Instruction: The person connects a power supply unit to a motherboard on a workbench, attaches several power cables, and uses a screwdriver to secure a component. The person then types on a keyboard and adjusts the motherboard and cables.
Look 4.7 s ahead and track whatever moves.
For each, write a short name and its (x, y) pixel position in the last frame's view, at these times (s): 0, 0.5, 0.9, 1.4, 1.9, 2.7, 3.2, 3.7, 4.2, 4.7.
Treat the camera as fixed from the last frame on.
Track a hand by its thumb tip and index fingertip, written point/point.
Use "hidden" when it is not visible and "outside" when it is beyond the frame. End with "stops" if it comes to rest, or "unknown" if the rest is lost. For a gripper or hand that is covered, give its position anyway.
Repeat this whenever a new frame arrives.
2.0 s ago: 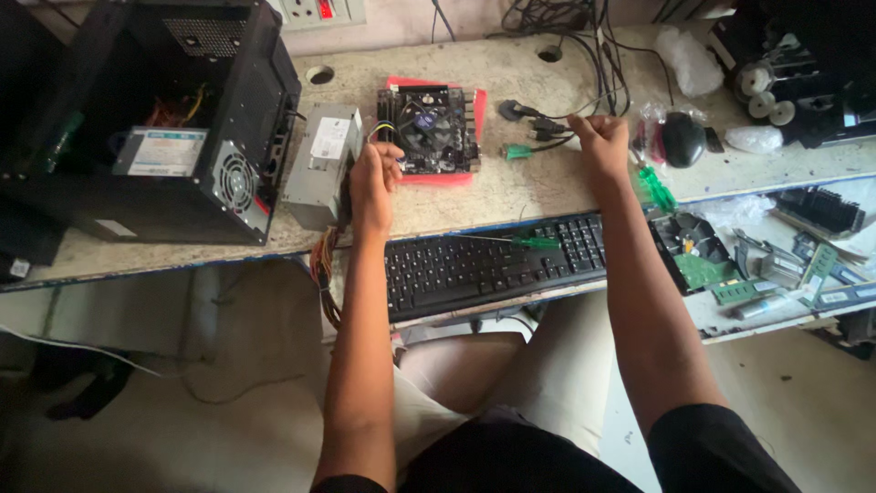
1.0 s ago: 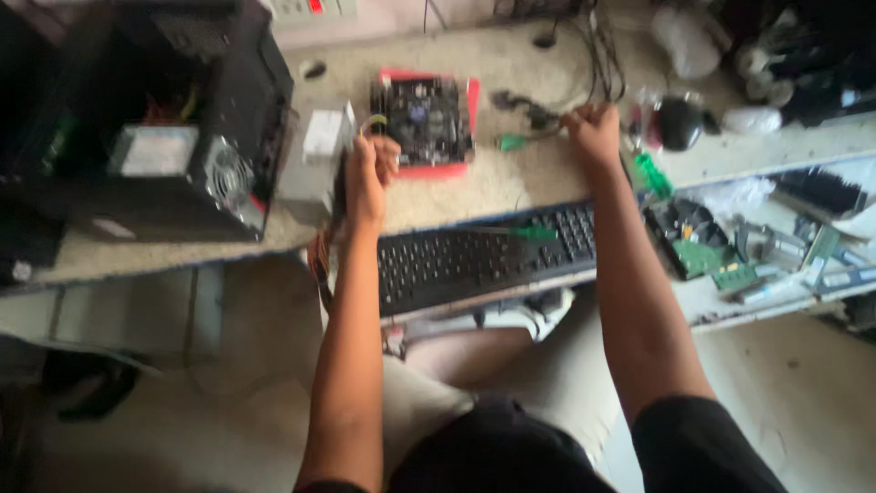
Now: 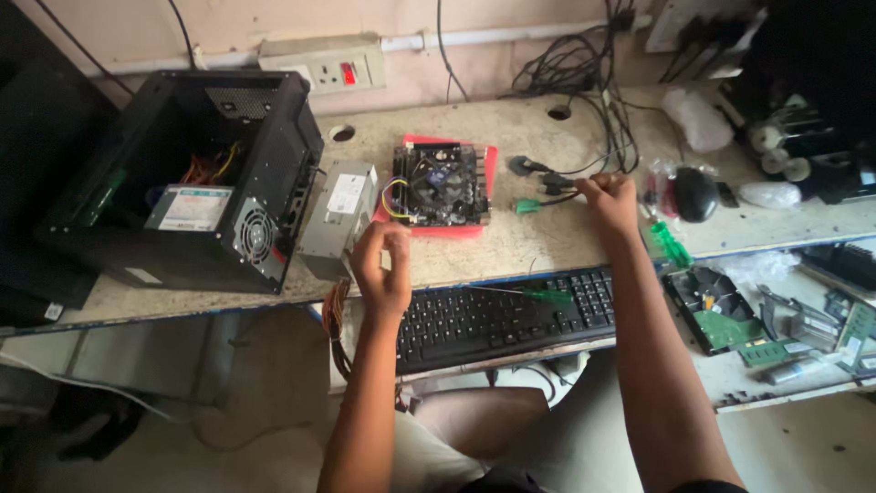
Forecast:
cable with green VGA connector: (526, 205) (525, 206) (524, 205) (526, 205) (521, 208) (506, 203) stops
left hand: (402, 235)/(405, 233) (366, 229)/(292, 196) (353, 232)/(299, 231) (462, 194)/(436, 153) (456, 201)/(441, 162) stops
right hand: (579, 182)/(587, 199) (577, 180)/(588, 200) (577, 179)/(598, 201) (552, 192)/(555, 188) (545, 214)/(540, 205) (531, 207)/(527, 202) stops

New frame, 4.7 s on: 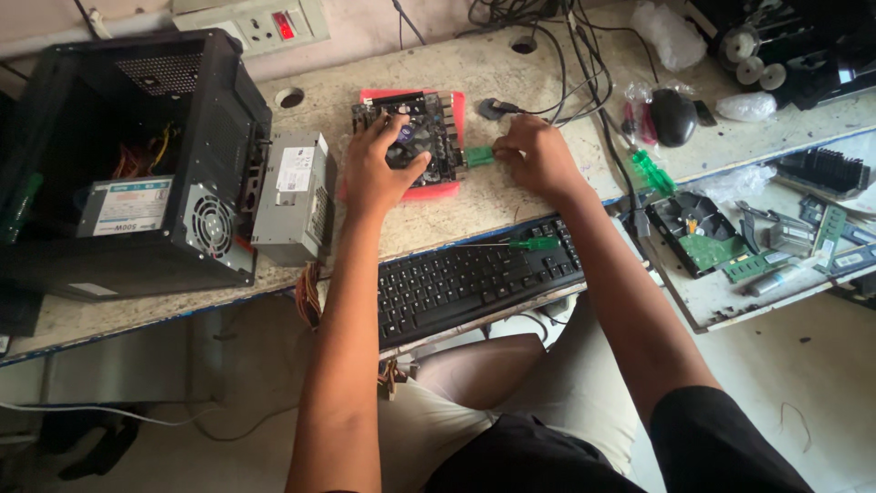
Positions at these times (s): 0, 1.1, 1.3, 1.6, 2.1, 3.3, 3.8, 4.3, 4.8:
black motherboard with CPU fan: (408, 141) (404, 140) (406, 140) (408, 138) (426, 137) (427, 138) (423, 139) stops
black USB cable: hidden (515, 114) (477, 121) (477, 121) (475, 129) (478, 126) (476, 128) stops
right hand: (502, 157)/(498, 150) (514, 120)/(517, 108) (493, 118)/(496, 113) (492, 121)/(495, 110) (491, 130)/(489, 119) (491, 123)/(493, 116) (491, 129)/(490, 117) (488, 129)/(489, 119) (484, 133)/(486, 123)

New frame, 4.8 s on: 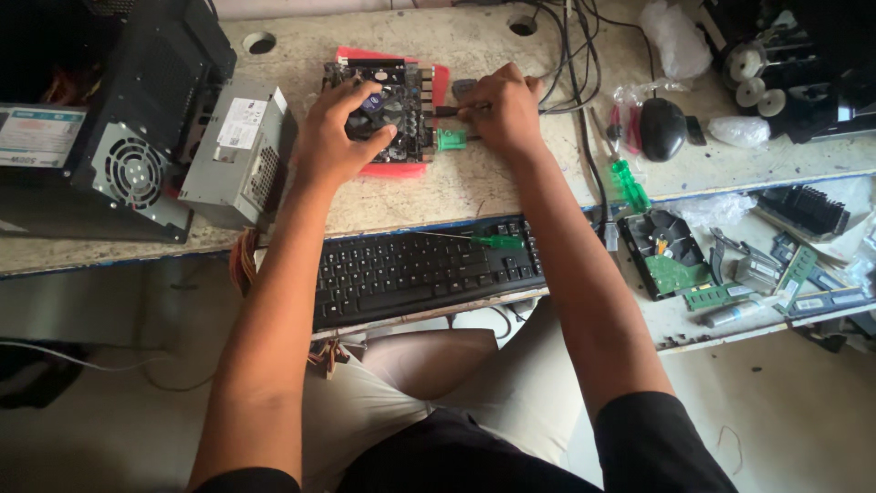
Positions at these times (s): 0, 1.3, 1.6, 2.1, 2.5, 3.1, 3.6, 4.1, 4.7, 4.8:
left hand: (391, 131)/(377, 88) (388, 131)/(367, 86) (388, 131)/(369, 86) (388, 130)/(370, 85) (390, 132)/(372, 87) (390, 129)/(373, 85) (390, 130)/(374, 86) (380, 111)/(344, 54) (261, 195)/(147, 175) (262, 196)/(158, 181)
right hand: (462, 115)/(464, 104) (509, 135)/(508, 133) (507, 107)/(497, 108) (483, 125)/(480, 122) (479, 128)/(480, 128) (465, 110)/(461, 104) (460, 111)/(457, 106) (468, 100)/(468, 94) (472, 93)/(481, 93) (472, 92)/(479, 93)

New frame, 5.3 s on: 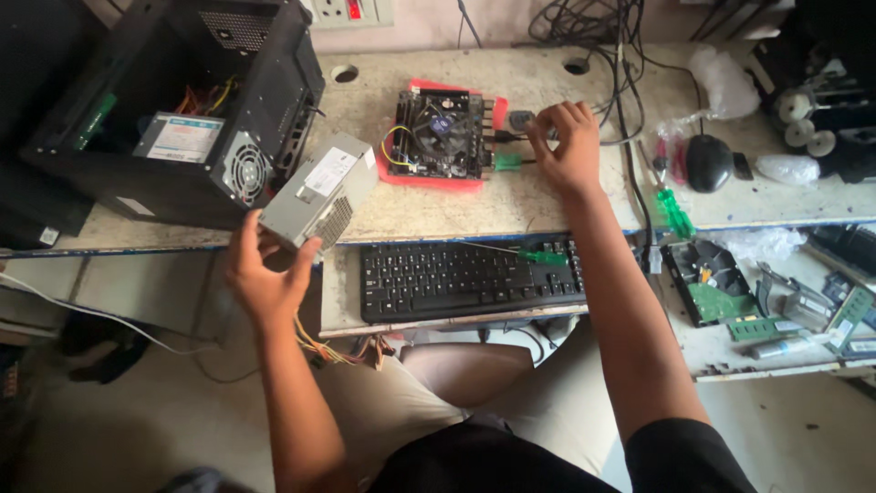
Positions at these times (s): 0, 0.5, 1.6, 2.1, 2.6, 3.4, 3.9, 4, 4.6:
grey metal power supply unit: (320, 194) (397, 213) (482, 216) (459, 268) (455, 271) (494, 274) (462, 212) (464, 208) (474, 203)
left hand: (316, 239)/(263, 212) (365, 251)/(334, 198) (341, 341)/(296, 302) (341, 324)/(327, 309) (293, 301)/(273, 307) (377, 294)/(333, 293) (342, 224)/(323, 225) (329, 220)/(316, 215) (325, 161)/(340, 124)
right hand: (530, 127)/(542, 127) (525, 127)/(538, 127) (555, 115)/(555, 104) (448, 300)/(444, 258) (485, 302)/(493, 268) (505, 292)/(525, 263) (482, 241)/(456, 181) (487, 234)/(449, 177) (376, 183)/(349, 137)

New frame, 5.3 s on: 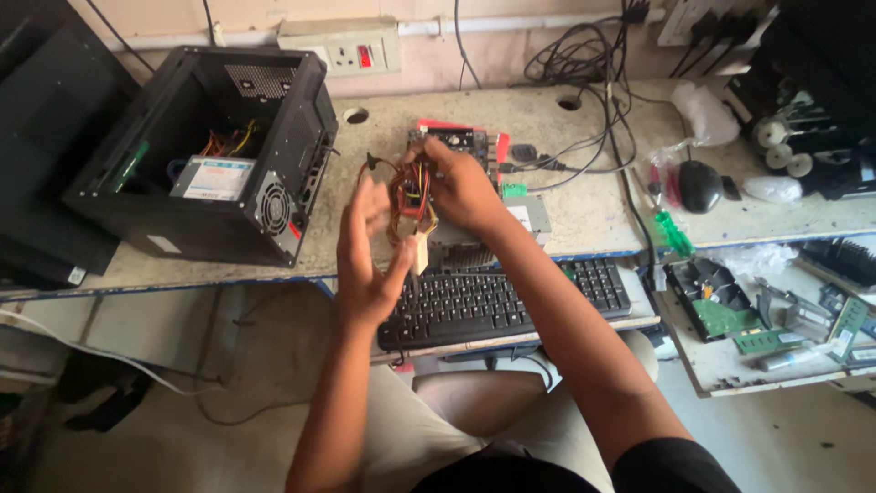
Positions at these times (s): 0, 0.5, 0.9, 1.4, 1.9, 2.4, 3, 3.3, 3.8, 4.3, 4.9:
black motherboard with CPU fan: (454, 155) (454, 155) (454, 155) (454, 155) (454, 155) (454, 155) (435, 165) (430, 165) stops
left hand: (405, 234)/(375, 182) (393, 191)/(377, 179) (423, 247)/(375, 217) (286, 264)/(257, 237) (418, 243)/(425, 235) (419, 153)/(450, 137) (404, 154)/(406, 140) (404, 157)/(401, 147) (404, 160)/(409, 145) (408, 166)/(406, 147) (410, 166)/(407, 154)
right hand: (424, 177)/(411, 159) (411, 213)/(390, 169) (419, 167)/(417, 169) (432, 146)/(437, 165) (446, 139)/(448, 176) (436, 158)/(442, 185) (423, 152)/(421, 153) (442, 138)/(441, 138) (441, 142)/(439, 139) (456, 137)/(456, 106) (458, 141)/(438, 124)

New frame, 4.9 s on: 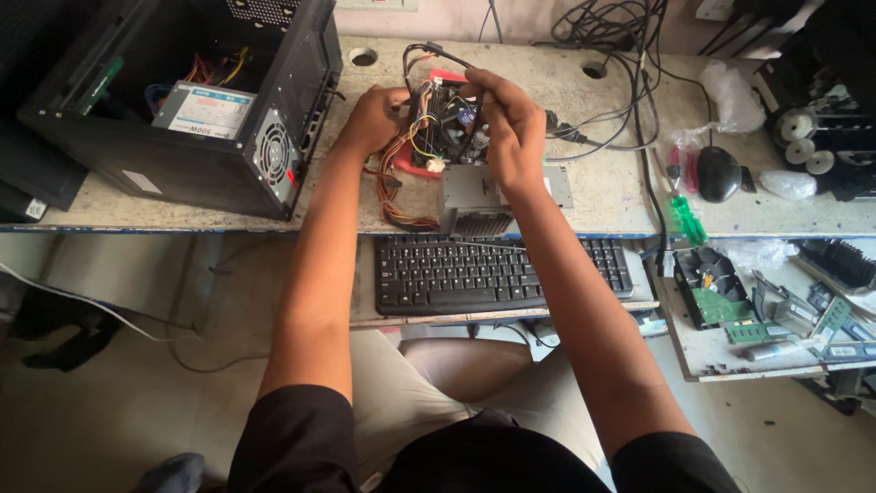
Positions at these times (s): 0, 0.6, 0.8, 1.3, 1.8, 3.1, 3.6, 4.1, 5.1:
left hand: (424, 121)/(422, 107) (417, 115)/(422, 100) (420, 119)/(423, 103) (419, 119)/(423, 107) (414, 126)/(414, 99) (413, 118)/(414, 93) (404, 121)/(408, 99) (406, 127)/(413, 94) (385, 100)/(392, 87)
right hand: (490, 98)/(470, 76) (493, 93)/(472, 73) (492, 93)/(472, 75) (506, 90)/(485, 71) (521, 90)/(499, 73) (500, 93)/(483, 76) (477, 111)/(489, 54) (531, 120)/(526, 68) (574, 71)/(570, 70)

